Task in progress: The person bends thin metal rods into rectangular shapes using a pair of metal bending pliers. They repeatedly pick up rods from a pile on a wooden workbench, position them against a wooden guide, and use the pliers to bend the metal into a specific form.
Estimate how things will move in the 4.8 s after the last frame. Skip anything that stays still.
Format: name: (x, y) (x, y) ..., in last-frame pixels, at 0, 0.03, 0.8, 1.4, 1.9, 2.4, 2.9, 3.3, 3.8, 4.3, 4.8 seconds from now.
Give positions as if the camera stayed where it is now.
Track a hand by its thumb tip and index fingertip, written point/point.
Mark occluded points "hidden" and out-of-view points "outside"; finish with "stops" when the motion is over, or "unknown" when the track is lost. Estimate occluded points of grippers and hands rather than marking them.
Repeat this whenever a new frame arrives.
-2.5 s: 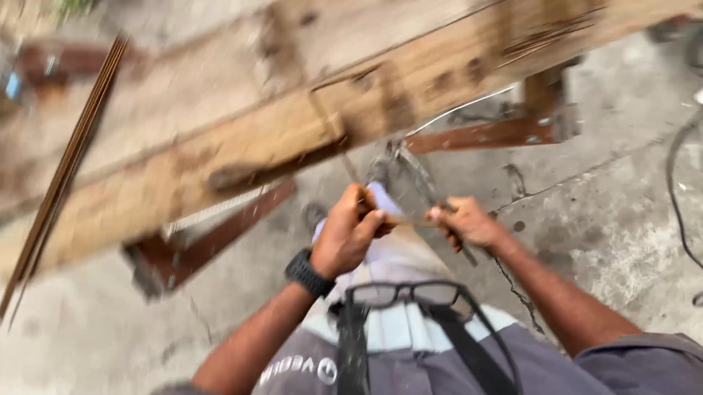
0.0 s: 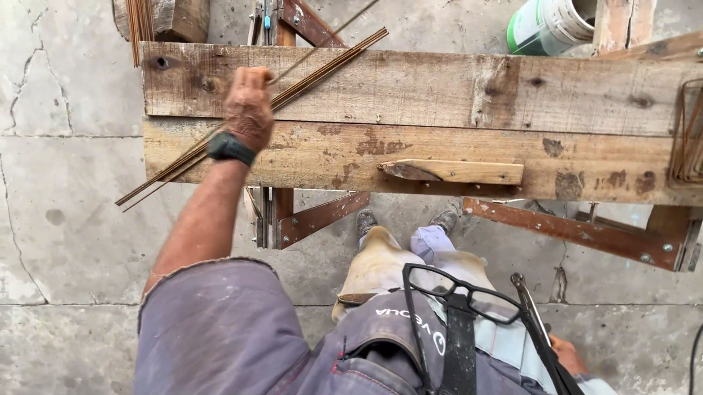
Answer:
long metal pliers: (533, 317) (533, 317) (513, 329) (570, 291) (584, 225) (570, 214) (524, 236) (482, 230) (478, 228) (506, 254) (550, 255)
thin rusty metal rod: (275, 80) (276, 86) (365, 168) (373, 172) (382, 176) (379, 179) (382, 176) (388, 178) (387, 179) (374, 178) (509, 142)
left hand: (259, 87)/(270, 81) (269, 91)/(284, 82) (388, 177)/(380, 173) (387, 182)/(379, 162) (381, 180)/(378, 162) (379, 180)/(376, 162) (378, 177)/(375, 161) (387, 181)/(379, 163) (387, 182)/(378, 166) (382, 182)/(363, 164) (460, 164)/(448, 166)

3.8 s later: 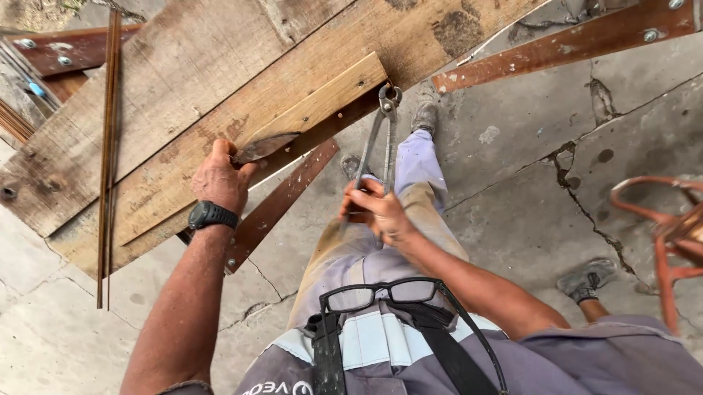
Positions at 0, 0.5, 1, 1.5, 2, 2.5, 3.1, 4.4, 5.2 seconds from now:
long metal pliers: (379, 154) (413, 172) (464, 144) (393, 118) (450, 54) outside (489, 37) (459, 107) (395, 155)
thin rusty metal rod: (255, 162) (245, 168) (278, 63) (243, 116) (347, 137) (387, 81) (412, 63) (386, 82) (388, 80)
left hand: (257, 166)/(233, 157) (256, 167)/(224, 161) (244, 134)/(237, 143) (314, 168)/(314, 161) (245, 191)/(257, 180) (284, 152)/(302, 159) (286, 150)/(308, 157) stops
right hand: (350, 192)/(347, 189) (407, 191)/(398, 200) (452, 179)/(445, 179) (378, 181)/(381, 176) (473, 99)/(487, 96) (491, 20)/(497, 14) (522, 51)/(514, 63) (484, 160)/(497, 147) (370, 198)/(375, 193)

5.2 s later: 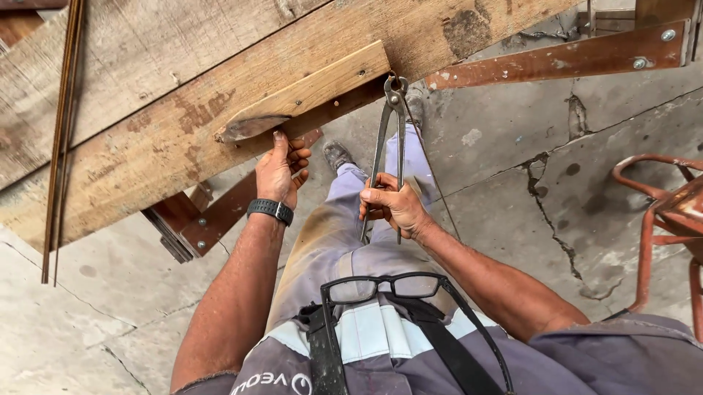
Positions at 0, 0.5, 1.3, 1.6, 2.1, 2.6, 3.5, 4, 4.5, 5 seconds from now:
long metal pliers: (390, 151) (379, 150) (456, 160) (419, 163) (405, 157) (387, 152) (449, 156) (472, 155) (425, 53) (433, 12)
thin rusty metal rod: (391, 74) (391, 74) (394, 74) (392, 75) (392, 74) (391, 72) (395, 79) (412, 104) (353, 120) (378, 84)
left hand: (277, 130)/(301, 143) (278, 130)/(302, 142) (278, 131)/(303, 142) (278, 131)/(302, 143) (279, 131)/(303, 142) (277, 130)/(303, 143) (278, 130)/(302, 141) (249, 138)/(278, 151) (320, 151)/(339, 149) (342, 124)/(358, 132)
right hand: (360, 192)/(365, 187) (347, 188)/(353, 185) (450, 173)/(439, 168) (424, 181)/(409, 166) (408, 172)/(384, 171) (383, 165)/(362, 186) (430, 178)/(429, 176) (445, 195)/(450, 189) (454, 94)/(461, 91) (456, 49)/(460, 42)

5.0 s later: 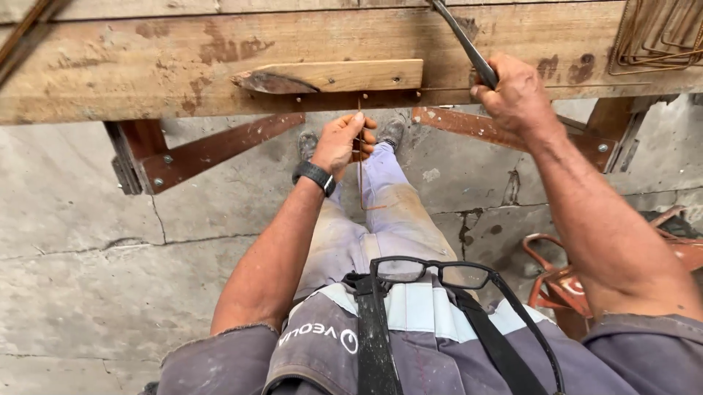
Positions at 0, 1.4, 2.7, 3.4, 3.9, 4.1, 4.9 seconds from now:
long metal pliers: (472, 53) (499, 120) (410, 163) (388, 154) (385, 157) (392, 157) (447, 178)
left hand: (362, 112)/(373, 126) (364, 97)/(377, 116) (365, 97)/(377, 114) (366, 97)/(379, 118) (365, 99)/(378, 122) (364, 98)/(378, 122) (369, 125)/(375, 124)
right hand: (478, 90)/(484, 86) (519, 133)/(494, 139) (381, 208)/(382, 205) (349, 192)/(351, 189) (346, 189)/(348, 186) (357, 192)/(354, 187) (415, 207)/(419, 205)

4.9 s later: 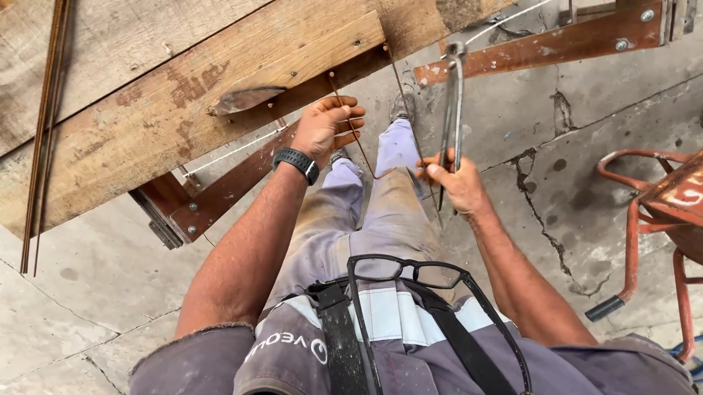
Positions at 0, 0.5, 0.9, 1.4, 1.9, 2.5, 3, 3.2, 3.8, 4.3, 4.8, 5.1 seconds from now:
long metal pliers: (451, 126) (459, 84) (420, 6) outside outside (492, 42) (484, 35) (482, 39) (431, 112) (389, 126) (381, 124) (391, 124)
thin rusty metal rod: (379, 47) (329, 6) (313, 120) (325, 110) (332, 102) (336, 101) (339, 104) (337, 99) (341, 93) stops
left hand: (348, 104)/(355, 101) (334, 103)/(334, 89) (255, 115)/(276, 140) (260, 118)/(290, 142) (272, 113)/(301, 125) (270, 108)/(302, 119) (270, 110)/(302, 121) (271, 110)/(302, 121) (269, 106)/(310, 115) (267, 106)/(308, 114) stops
right hand: (429, 169)/(433, 166) (463, 172)/(464, 152) (429, 76)/(439, 67) (404, 37)/(407, 27) (414, 28)/(433, 24) (528, 54)/(498, 68) (518, 37)/(499, 62) (511, 44)/(523, 71) (439, 172)/(444, 166) (368, 181)/(370, 176) (354, 175)/(357, 171) (374, 173)/(367, 165)

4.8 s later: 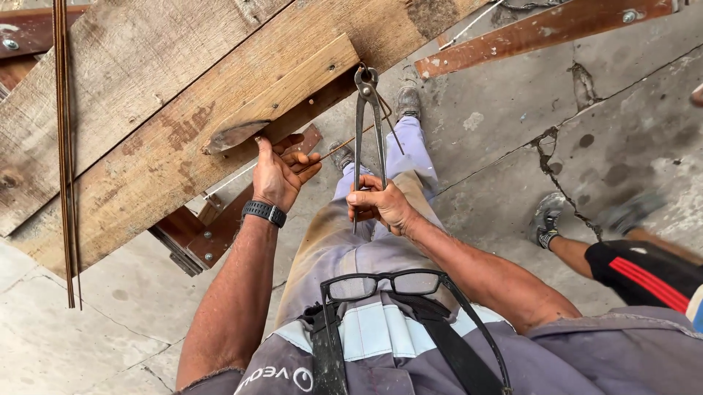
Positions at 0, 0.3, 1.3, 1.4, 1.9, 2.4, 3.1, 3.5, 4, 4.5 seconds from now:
long metal pliers: (369, 145) (378, 144) (468, 159) (463, 161) (420, 169) (390, 146) (370, 144) (373, 145) (428, 94) (409, 84)
thin rusty metal rod: (325, 121) (328, 120) (314, 124) (315, 126) (326, 121) (322, 119) (324, 123) (325, 123) (327, 119) (303, 117)
left hand: (259, 139)/(300, 138) (258, 138)/(299, 137) (252, 135)/(288, 142) (253, 139)/(289, 144) (253, 136)/(295, 137) (255, 135)/(297, 135) (255, 134)/(298, 133) (255, 134)/(299, 134) (261, 137)/(288, 144) (260, 164)/(265, 159)
right hand: (348, 198)/(352, 193) (367, 194)/(360, 186) (460, 195)/(441, 186) (454, 198)/(440, 194) (433, 197)/(417, 180) (407, 171)/(385, 161) (353, 192)/(356, 191) (363, 184)/(356, 185) (413, 126)/(412, 131) (392, 127)/(395, 127)

